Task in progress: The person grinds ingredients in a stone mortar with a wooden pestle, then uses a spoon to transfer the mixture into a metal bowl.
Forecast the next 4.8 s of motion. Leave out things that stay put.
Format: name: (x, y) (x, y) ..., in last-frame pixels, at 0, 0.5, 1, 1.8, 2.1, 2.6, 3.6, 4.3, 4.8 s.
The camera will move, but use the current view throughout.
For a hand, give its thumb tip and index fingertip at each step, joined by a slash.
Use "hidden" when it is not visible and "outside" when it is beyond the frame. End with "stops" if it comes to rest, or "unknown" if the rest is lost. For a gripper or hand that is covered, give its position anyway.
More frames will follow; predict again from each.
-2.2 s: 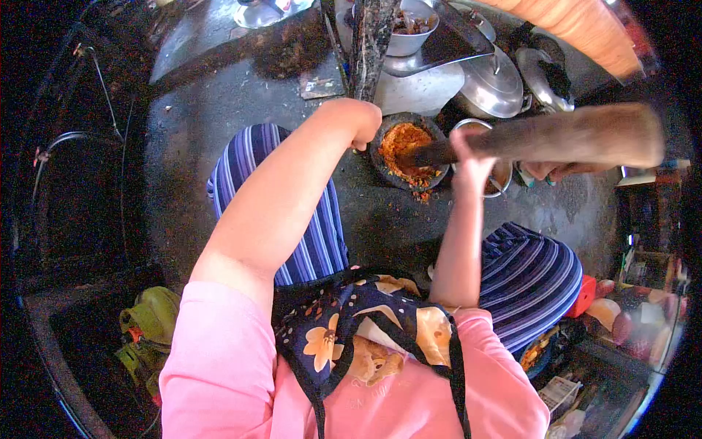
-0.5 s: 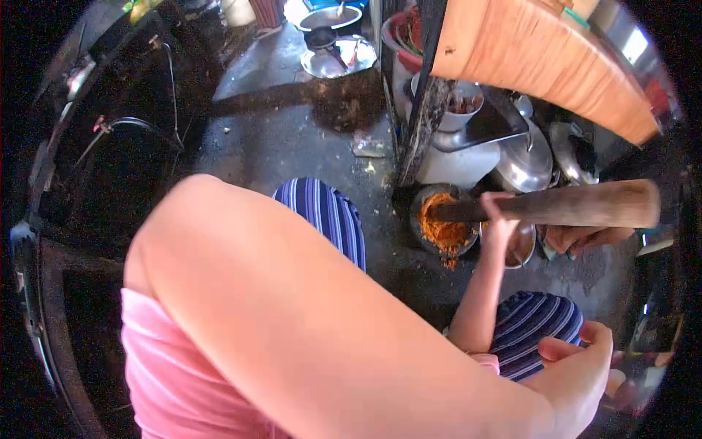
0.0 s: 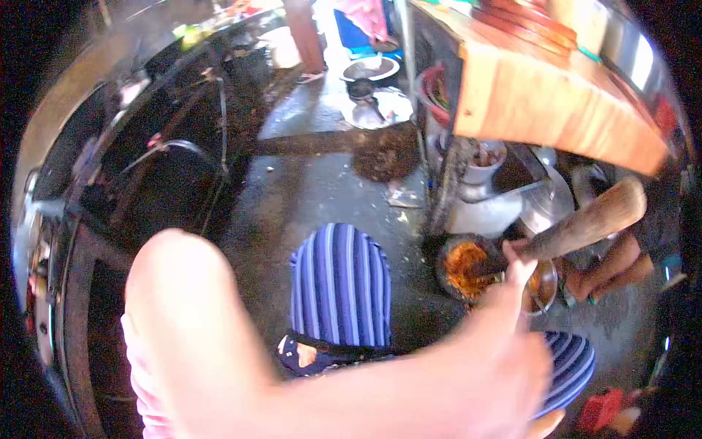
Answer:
long wooden pestle: (552, 239) (543, 245) (532, 246) (463, 212) (470, 205) (466, 204) (461, 204) (430, 197) (399, 214)
metal spoon: (535, 297) (535, 297) (535, 297) (535, 297) (537, 280) (536, 270) (503, 281) (491, 290) (485, 280)
left hand: (495, 435)/(531, 383) outside/(452, 426) (486, 267)/(508, 205) (475, 229)/(471, 201) (478, 220)/(475, 191) (478, 220)/(474, 192) (475, 224)/(471, 205) (445, 205)/(438, 191) (388, 209)/(386, 187)
right hand: (507, 243)/(518, 242) (503, 250)/(518, 245) (487, 248)/(501, 241) (539, 306)/(549, 309) (540, 299)/(548, 299) (539, 290)/(542, 289) (502, 298)/(504, 296) (489, 312)/(494, 302) (473, 306)/(482, 290)

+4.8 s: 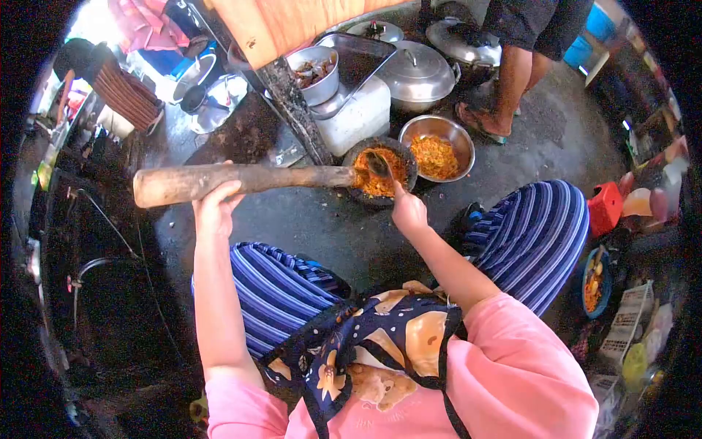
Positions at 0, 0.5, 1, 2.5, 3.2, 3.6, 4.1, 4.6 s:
long wooden pestle: (250, 178) (262, 173) (285, 158) (258, 153) (259, 143) (254, 151) (251, 151) (256, 144)
left hand: (235, 182)/(223, 164) (240, 187)/(228, 151) (271, 185)/(259, 133) (233, 139)/(225, 126) (222, 122)/(208, 115) (218, 124)/(200, 123) (212, 126)/(194, 130) (219, 120)/(200, 118)

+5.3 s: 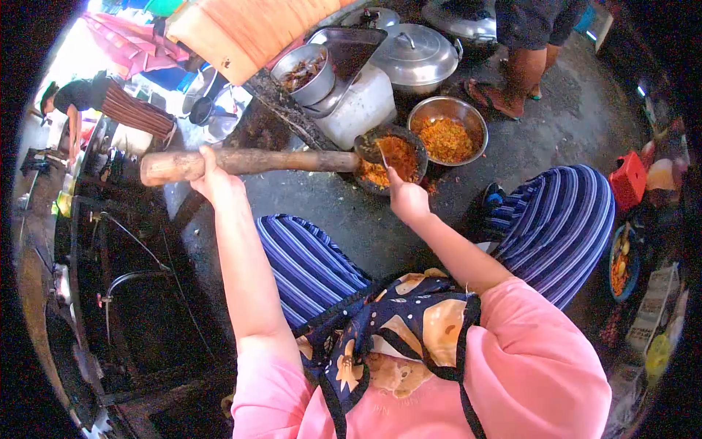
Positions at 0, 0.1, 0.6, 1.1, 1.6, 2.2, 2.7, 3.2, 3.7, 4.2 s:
long wooden pestle: (252, 161) (251, 163) (249, 164) (249, 162) (245, 165) (246, 166) (241, 173) (251, 171) (257, 174) (238, 171)
metal spoon: (377, 155) (387, 159) (385, 156) (396, 165) (377, 154) (383, 155) (390, 168) (386, 156) (384, 170) (380, 148)
left hand: (208, 141)/(195, 148) (202, 147)/(194, 160) (211, 144)/(199, 158) (208, 142)/(190, 154) (199, 147)/(189, 157) (201, 152)/(187, 162) (193, 158)/(177, 173) (202, 160)/(191, 171) (208, 165)/(202, 181) (198, 158)/(184, 168)
right hand: (396, 191)/(394, 167) (400, 191)/(400, 173) (400, 190)/(400, 173) (409, 191)/(406, 170) (396, 188)/(394, 168) (398, 187)/(396, 169) (401, 192)/(398, 178) (392, 187)/(393, 171) (394, 186)/(393, 175) (393, 159)/(396, 156)

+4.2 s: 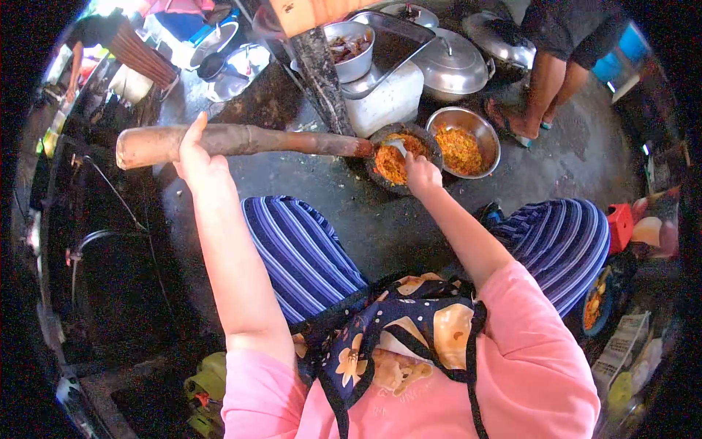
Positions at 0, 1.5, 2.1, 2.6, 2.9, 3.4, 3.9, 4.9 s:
long wooden pestle: (247, 139) (215, 123) (221, 118) (222, 120) (231, 118) (233, 119) (225, 121) (225, 119)
metal spoon: (399, 147) (410, 157) (399, 181) (405, 183) (411, 176) (464, 156) (396, 143) (421, 178)
left hand: (204, 115)/(182, 124) (206, 89)/(170, 93) (210, 87)/(175, 87) stops
right hand: (411, 163)/(414, 160) (423, 172)/(428, 171) (400, 194)/(401, 192) (413, 186)/(412, 182) (423, 179)/(421, 179) (474, 162)/(480, 154) (416, 159)/(411, 149) (441, 179)/(445, 176)

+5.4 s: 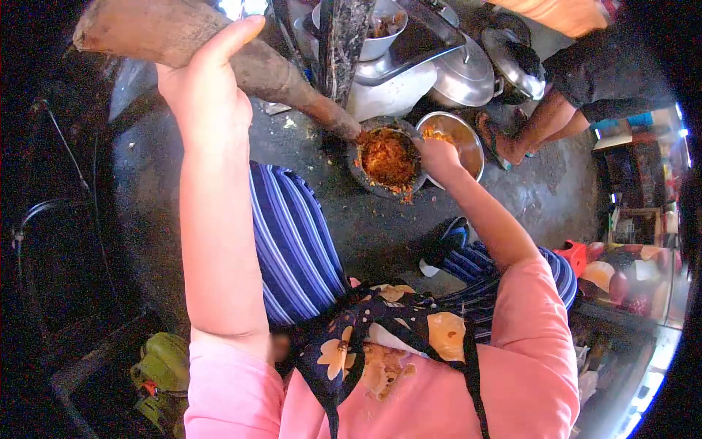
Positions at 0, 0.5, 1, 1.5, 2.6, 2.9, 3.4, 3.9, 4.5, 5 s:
long wooden pestle: (252, 66) (251, 68) (266, 69) (260, 68) (264, 73) (262, 84) (251, 79) (252, 80) (259, 79) (260, 72)
metal spoon: (408, 137) (400, 169) (399, 176) (405, 175) (436, 140) (420, 173) (379, 148) (397, 157) (387, 177) (416, 164)
right hand: (426, 155)/(416, 145) (415, 188)/(418, 185) (413, 186)/(409, 181) (422, 188)/(417, 181) (464, 153)/(465, 153) (435, 176)/(442, 177) (397, 161)/(403, 158) (415, 170)/(411, 163) (404, 192)/(401, 180) (434, 176)/(428, 171)

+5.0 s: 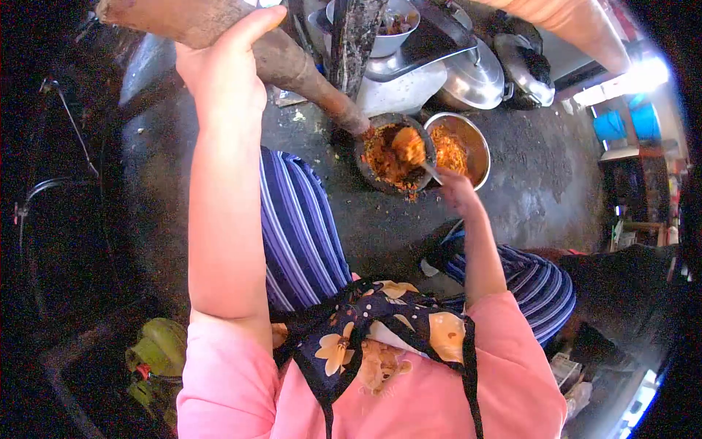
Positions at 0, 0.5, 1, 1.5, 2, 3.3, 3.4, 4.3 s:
long wooden pestle: (272, 55) (279, 58) (278, 61) (276, 63) (277, 60) (278, 54) (279, 52) (282, 45)
metal spoon: (423, 162) (476, 141) (423, 168) (427, 173) (416, 169) (412, 166) (415, 167) (468, 181)
left hand: (276, 6)/outside (283, 5)/outside (284, 4)/outside (279, 5)/outside (280, 5)/outside outside outside (308, 10)/outside
right hand: (441, 175)/(435, 170) (482, 163)/(485, 158) (460, 180)/(452, 169) (459, 173)/(455, 166) (435, 171)/(439, 170) (427, 170)/(430, 168) (432, 170)/(433, 168) unknown

